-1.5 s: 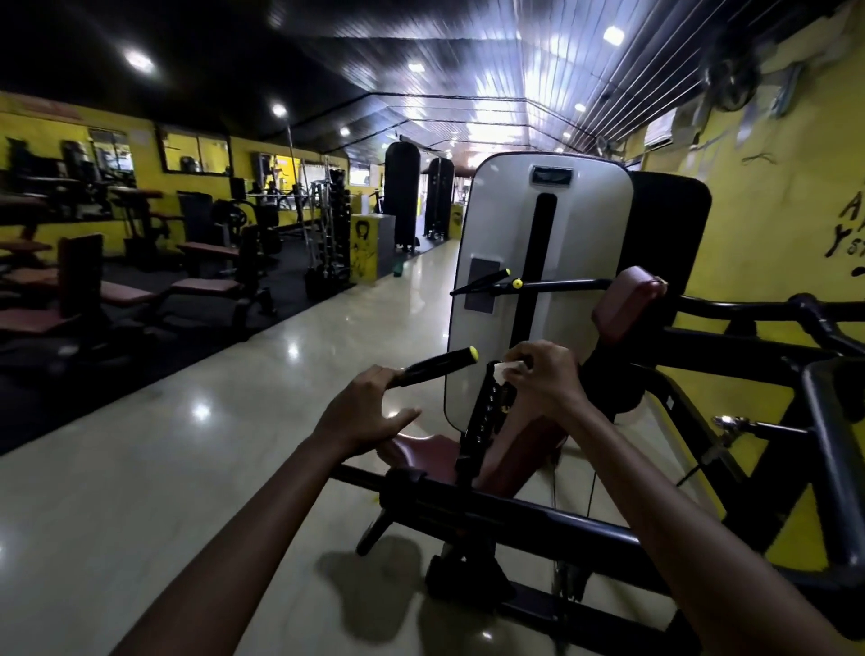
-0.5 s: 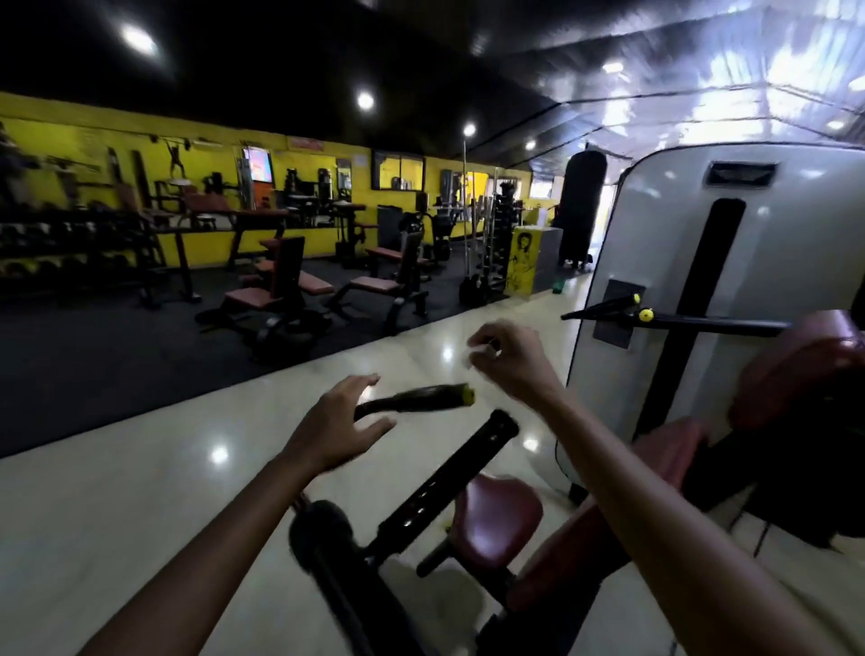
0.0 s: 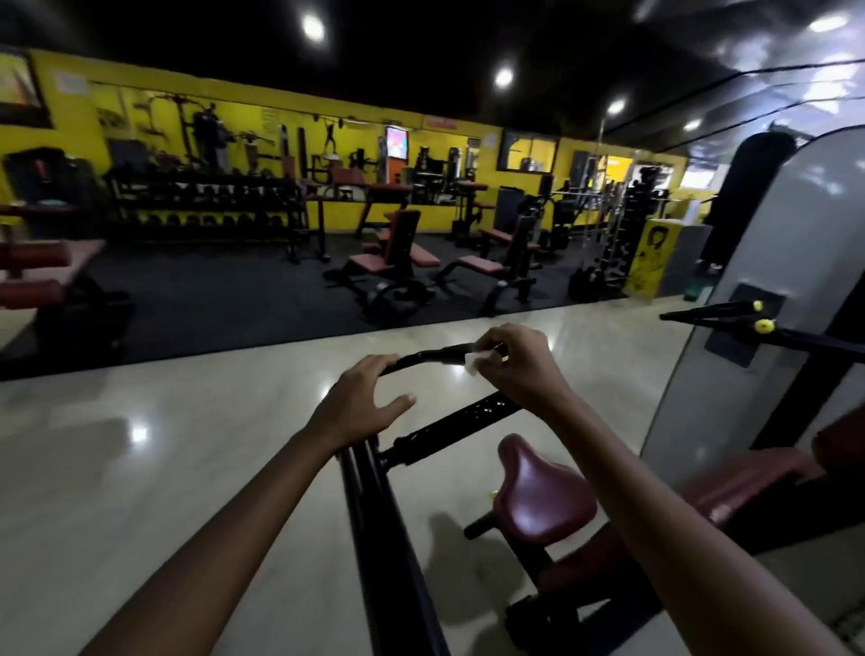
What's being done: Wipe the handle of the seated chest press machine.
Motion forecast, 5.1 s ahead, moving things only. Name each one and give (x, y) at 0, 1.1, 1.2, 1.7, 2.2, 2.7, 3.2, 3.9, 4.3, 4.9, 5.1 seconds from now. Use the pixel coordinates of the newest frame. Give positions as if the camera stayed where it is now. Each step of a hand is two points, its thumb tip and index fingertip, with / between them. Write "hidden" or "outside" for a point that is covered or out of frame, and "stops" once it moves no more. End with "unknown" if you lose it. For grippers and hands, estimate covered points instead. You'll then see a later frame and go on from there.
small white wipe: (477, 361) (506, 387) (509, 390) hidden hidden hidden hidden (501, 408) (465, 436) (431, 392) (443, 359)
left hand: (416, 399)/(399, 359) (384, 465)/(369, 427) (384, 466)/(368, 427) (384, 460)/(368, 423) (384, 464)/(360, 420) (385, 466)/(361, 419) (385, 465)/(361, 420) (384, 462)/(361, 418) (385, 462)/(361, 418) (373, 454)/(366, 422) (369, 430)/(354, 390)
right hand: (478, 365)/(473, 355) (508, 394)/(494, 390) (519, 392)/(508, 391) (441, 428)/(427, 435) (408, 445)/(393, 436) (515, 380)/(512, 384) (411, 437)/(410, 432) (513, 410)/(508, 412) (469, 440)/(464, 433) (443, 403)/(429, 391) (453, 361)/(443, 354)

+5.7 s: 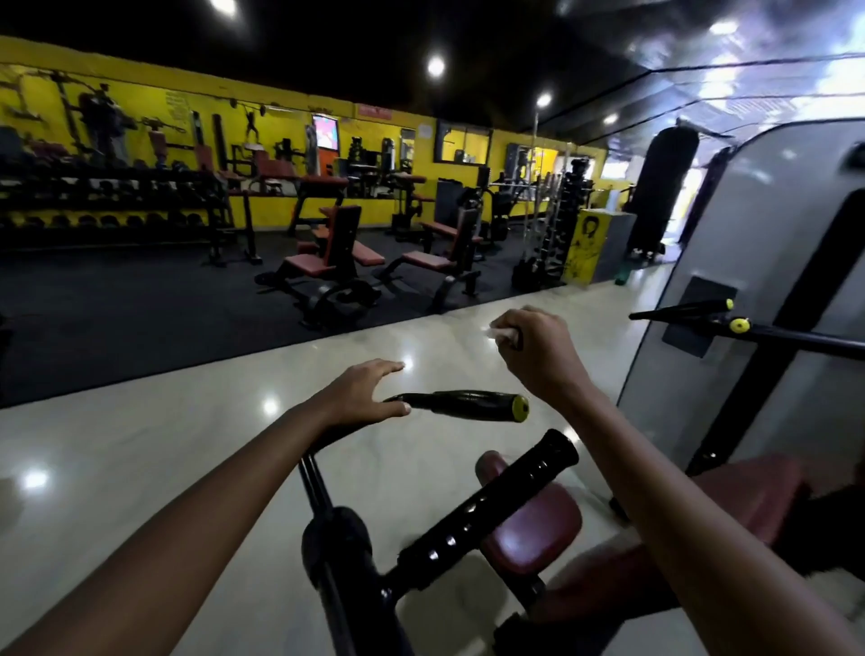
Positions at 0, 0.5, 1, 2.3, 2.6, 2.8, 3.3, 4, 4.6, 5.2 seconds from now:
small white wipe: (500, 334) (509, 299) (528, 291) (520, 388) (499, 375) (482, 379) (475, 383) (497, 378) (503, 382) (454, 387)
left hand: (409, 407)/(404, 364) (404, 354)/(408, 316) (437, 334)/(449, 304) (443, 361)/(509, 360) (474, 366)/(523, 358) (467, 355)/(524, 356) (485, 371)/(535, 367) (520, 415)/(568, 409) (521, 428)/(548, 414) (518, 430)/(549, 415)
right hand: (506, 335)/(496, 330) (508, 300)/(503, 297) (529, 288)/(531, 288) (517, 385)/(527, 389) (499, 366)/(503, 379) (483, 372)/(488, 381) (472, 378)/(478, 386) (496, 372)/(502, 382) (499, 377)/(510, 386) (455, 386)/(457, 388)

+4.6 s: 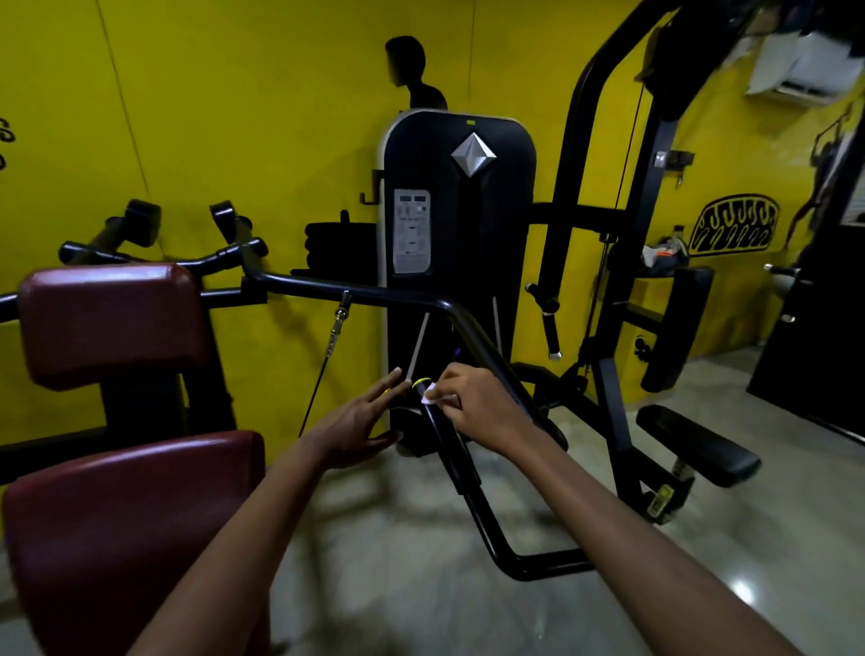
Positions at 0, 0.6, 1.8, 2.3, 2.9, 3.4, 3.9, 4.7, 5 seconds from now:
small white wipe: (430, 395) (463, 449) (417, 385) (425, 400) (441, 418) (455, 411) (481, 464) outside hidden
left hand: (404, 431)/(411, 372) (405, 436)/(410, 373) (404, 398)/(409, 362) (399, 400)/(408, 368) (394, 405)/(408, 367) (397, 406)/(407, 367) (393, 450)/(396, 401) outside unknown
right hand: (431, 399)/(425, 393) (461, 451)/(461, 445) (428, 403)/(412, 400) (433, 426)/(419, 424) (446, 410)/(437, 399) (446, 405)/(443, 402) (480, 452)/(477, 451) outside unknown

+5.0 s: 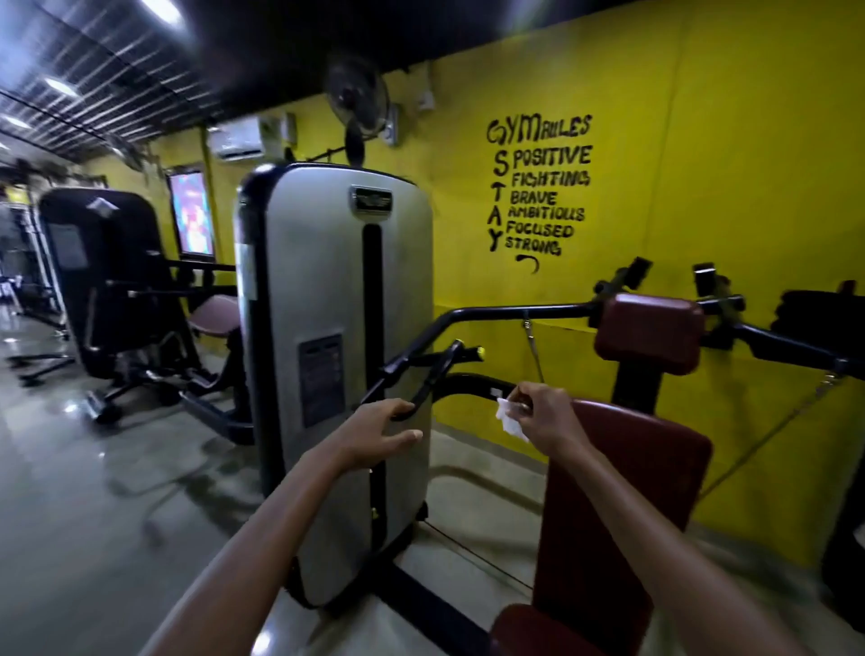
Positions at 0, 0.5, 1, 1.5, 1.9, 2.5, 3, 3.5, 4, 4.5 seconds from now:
small white wipe: (511, 418) (429, 380) (439, 342) (448, 344) (442, 354) (436, 366) (449, 341) (438, 364) hidden hidden
left hand: (419, 433)/(413, 406) (351, 400)/(350, 381) (376, 367)/(377, 354) (400, 371)/(405, 353) stops
right hand: (506, 406)/(511, 412) (433, 371)/(430, 373) (441, 345)/(438, 342) (448, 349)/(448, 344) (439, 369)/(437, 360) (435, 379)/(430, 373) (451, 345)/(450, 337) (436, 382)/(430, 372) (450, 347)/(449, 344) (417, 384)/(420, 387)

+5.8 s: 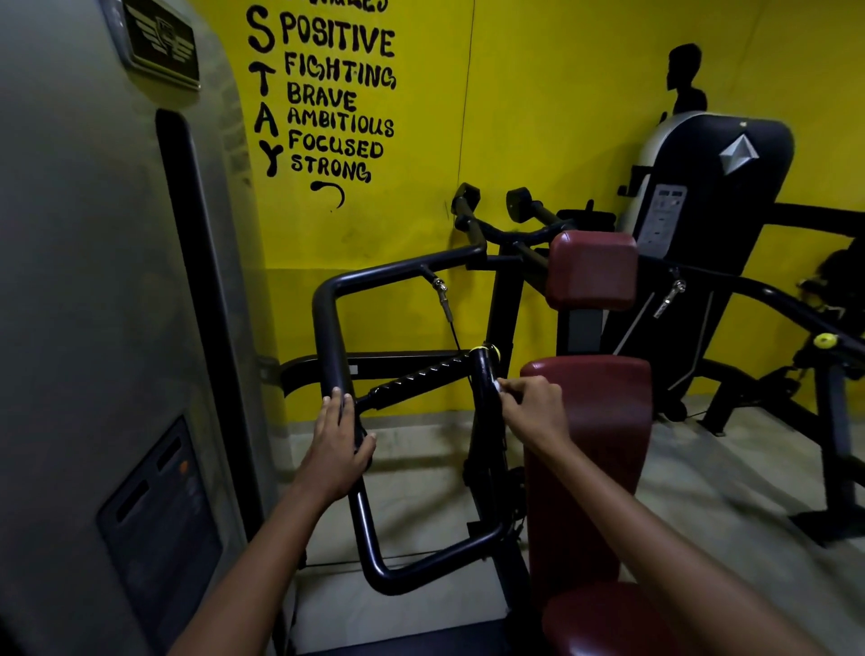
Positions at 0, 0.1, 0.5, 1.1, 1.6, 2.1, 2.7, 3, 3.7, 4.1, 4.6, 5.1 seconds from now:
small white wipe: (499, 387) (503, 400) (490, 357) (511, 394) (398, 375) hidden hidden hidden hidden hidden hidden hidden
left hand: (372, 429)/(345, 390) (373, 429)/(345, 391) (374, 429)/(345, 390) (373, 429)/(344, 389) (365, 412)/(341, 372) (355, 385)/(338, 346) stops
right hand: (502, 386)/(498, 383) (505, 404)/(506, 417) (490, 353)/(494, 359) (505, 372)/(506, 376) (408, 375)/(395, 366) (402, 375)/(401, 376) (428, 361)/(425, 361) (375, 390)/(378, 385) (391, 377)/(388, 374) (457, 338)/(456, 337) (376, 380)/(374, 379) (374, 379)/(369, 378)

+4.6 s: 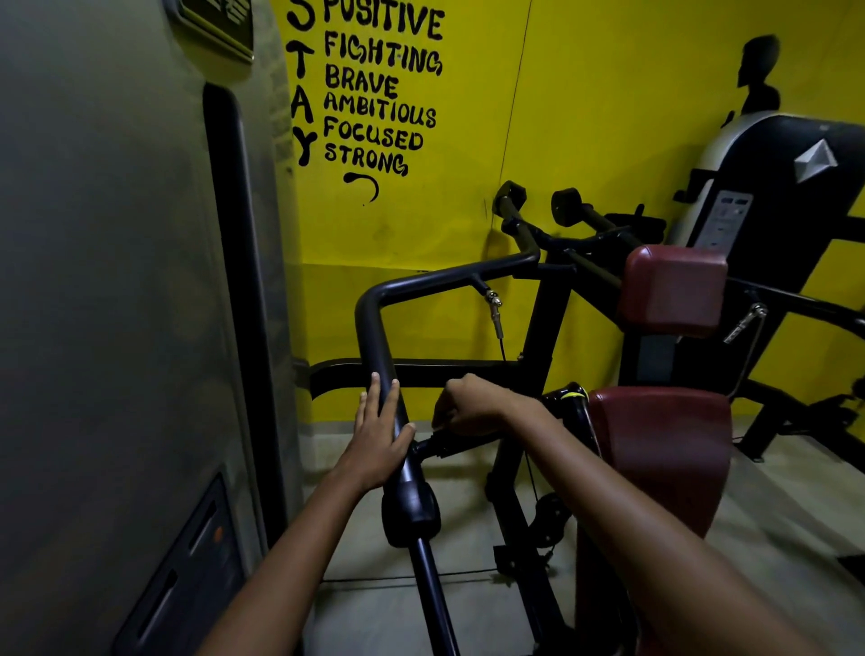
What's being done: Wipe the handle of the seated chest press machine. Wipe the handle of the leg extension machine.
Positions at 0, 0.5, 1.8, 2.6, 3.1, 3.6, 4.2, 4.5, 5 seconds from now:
small white wipe: hidden hidden (541, 404) (472, 421) hidden hidden (473, 488) outside hidden
left hand: (413, 422)/(394, 377) (413, 421)/(396, 378) (412, 421)/(399, 381) (412, 426)/(401, 388) (410, 428)/(401, 390) (411, 428)/(401, 390) (405, 547)/(381, 489) outside unknown
right hand: (440, 421)/(435, 418) (439, 420)/(431, 417) (524, 481)/(533, 408) (464, 490)/(460, 443) (521, 409)/(511, 415) (505, 404)/(496, 397) (490, 500)/(462, 482) outside unknown

